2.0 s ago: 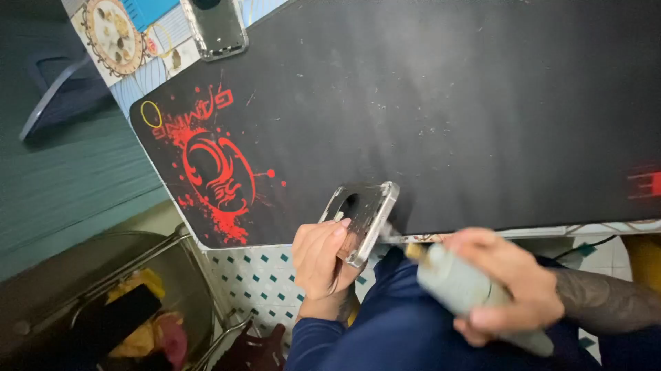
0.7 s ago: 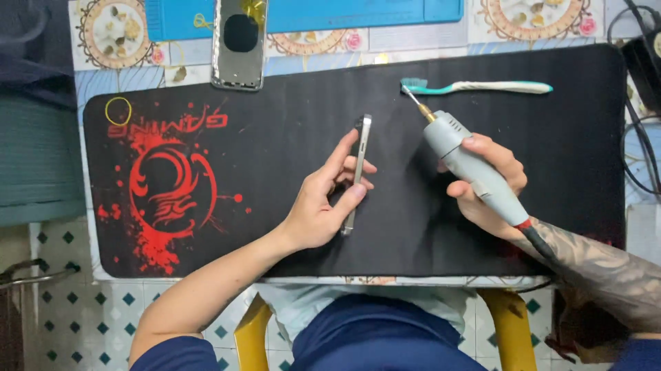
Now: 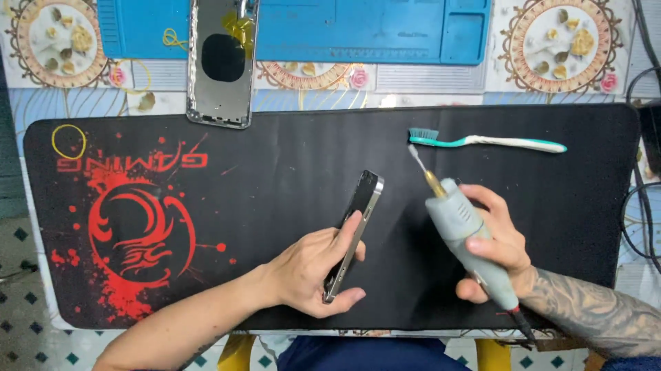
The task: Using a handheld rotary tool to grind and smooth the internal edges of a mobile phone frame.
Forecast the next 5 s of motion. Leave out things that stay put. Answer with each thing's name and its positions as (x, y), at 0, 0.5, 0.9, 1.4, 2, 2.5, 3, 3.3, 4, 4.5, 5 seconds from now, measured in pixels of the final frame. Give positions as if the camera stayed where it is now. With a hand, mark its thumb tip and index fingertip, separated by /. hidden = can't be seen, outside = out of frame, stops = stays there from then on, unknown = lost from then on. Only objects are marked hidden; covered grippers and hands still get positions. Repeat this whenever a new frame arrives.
gray handheld rotary tool: (471, 243) (475, 266) (472, 258) (478, 252) (476, 250) (468, 263) (459, 271) (464, 264) (470, 259) (482, 244) (460, 262)
left hand: (362, 292)/(356, 218) (345, 267)/(358, 230) (352, 271)/(374, 244) (341, 266)/(372, 246) (341, 265)/(372, 247) (341, 269)/(373, 249) (337, 271)/(369, 249) (336, 273)/(367, 249) (337, 270)/(365, 246) (339, 271)/(370, 249) (332, 267)/(364, 240)
right hand: (464, 292)/(470, 244) (448, 289)/(479, 267) (451, 280)/(463, 263) (458, 275)/(472, 248) (453, 275)/(467, 247) (445, 283)/(456, 263) (437, 290)/(443, 272) (441, 285)/(453, 263) (453, 285)/(468, 261) (488, 293)/(487, 251) (451, 285)/(449, 275)

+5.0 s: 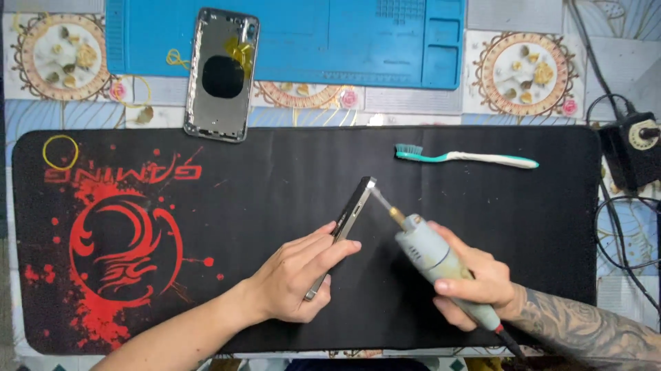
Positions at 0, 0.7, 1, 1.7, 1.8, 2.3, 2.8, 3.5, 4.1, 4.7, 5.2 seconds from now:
gray handheld rotary tool: (447, 271) (454, 278) (447, 294) (450, 282) (448, 283) (437, 287) (455, 262) (451, 262) (445, 272) (447, 264) (445, 263)
left hand: (324, 277)/(355, 247) (322, 276)/(356, 246) (324, 274)/(350, 238) (317, 276)/(344, 256) (319, 275)/(345, 254) (318, 269)/(346, 255) (337, 284)/(353, 254) (333, 274)/(352, 252) stops
right hand: (440, 295)/(438, 283) (451, 296)/(440, 238) (444, 315)/(432, 255) (445, 300)/(427, 244) (446, 303)/(434, 244) (439, 314)/(424, 300) (446, 289)/(452, 271) (442, 289)/(443, 268) (437, 300)/(437, 282) (442, 292)/(440, 272) (442, 295)/(441, 270)

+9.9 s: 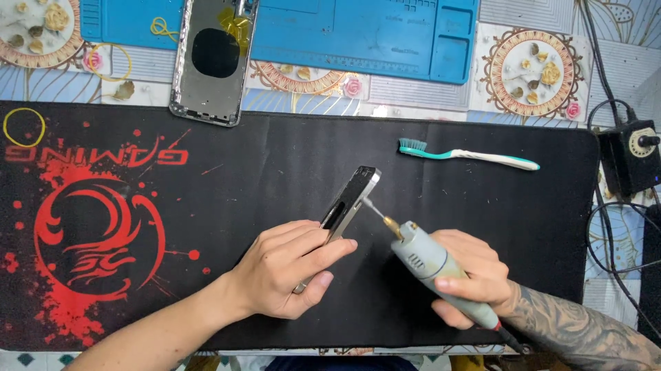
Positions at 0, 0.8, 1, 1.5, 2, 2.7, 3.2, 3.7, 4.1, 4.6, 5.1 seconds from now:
right hand: (443, 306)/(439, 282) (442, 299)/(440, 278) (440, 304)/(439, 280) (440, 304)/(441, 281) (440, 304)/(439, 280) (441, 300)/(442, 277) (442, 294)/(445, 271) (441, 294)/(445, 271) (438, 302)/(435, 285) (437, 300)/(436, 280) (437, 296)/(440, 275)

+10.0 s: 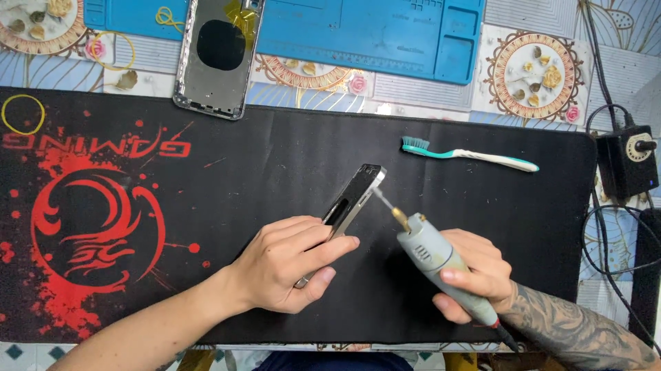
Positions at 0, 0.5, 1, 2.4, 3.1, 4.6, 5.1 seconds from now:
silver phone frame with dark interior: (340, 224) (340, 224) (339, 224) (337, 225) (339, 225) (354, 212) (356, 211)
gray handheld rotary tool: (446, 269) (447, 269) (446, 268) (446, 267) (452, 261) (454, 258) (455, 267)
left hand: (331, 264)/(352, 245) (331, 264)/(352, 245) (332, 265)/(352, 243) (329, 267)/(350, 245) (331, 264)/(350, 245) (346, 254)/(360, 237) (348, 251)/(362, 235)
right hand: (441, 297)/(443, 274) (440, 298)/(443, 273) (439, 295)/(443, 273) (439, 294)/(445, 268) (447, 292)/(460, 267) (439, 286)/(442, 262) (435, 282)/(441, 265)

